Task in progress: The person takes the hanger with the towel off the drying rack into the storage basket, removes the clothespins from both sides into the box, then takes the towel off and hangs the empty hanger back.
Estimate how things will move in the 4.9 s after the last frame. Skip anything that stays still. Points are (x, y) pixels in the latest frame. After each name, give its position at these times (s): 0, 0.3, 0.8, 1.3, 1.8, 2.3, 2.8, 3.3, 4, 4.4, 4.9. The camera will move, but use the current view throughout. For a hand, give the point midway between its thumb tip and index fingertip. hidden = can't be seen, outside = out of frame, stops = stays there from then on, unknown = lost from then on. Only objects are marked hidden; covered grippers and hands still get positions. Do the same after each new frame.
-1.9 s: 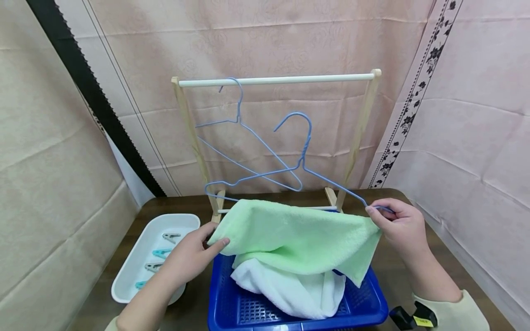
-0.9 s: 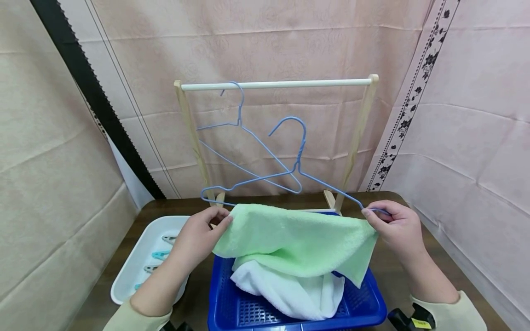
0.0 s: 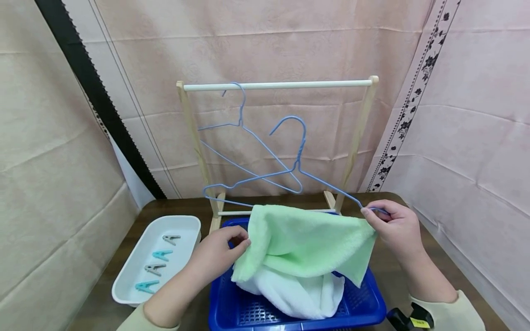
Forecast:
light green towel: (306, 243) (307, 243) (308, 244) (308, 245) (308, 245) (307, 246) (307, 247) (303, 251) (294, 258) (294, 267) (292, 264)
left hand: (248, 243) (250, 251) (248, 254) (249, 244) (251, 231) (258, 222) (256, 226) (249, 236) (243, 254) stops

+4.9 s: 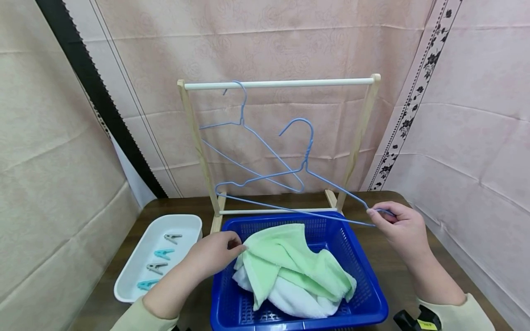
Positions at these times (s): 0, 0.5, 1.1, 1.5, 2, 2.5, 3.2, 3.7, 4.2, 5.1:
blue wire hanger: (304, 171) (307, 167) (320, 147) (339, 126) (364, 112) (357, 118) (339, 121) (327, 113) (316, 111) (303, 124)
left hand: (242, 251) (237, 244) (215, 208) (201, 185) (197, 161) (195, 143) (196, 139) stops
right hand: (369, 212) (372, 210) (384, 196) (397, 185) (414, 177) (408, 178) (390, 173) (378, 162) (366, 157) (355, 162)

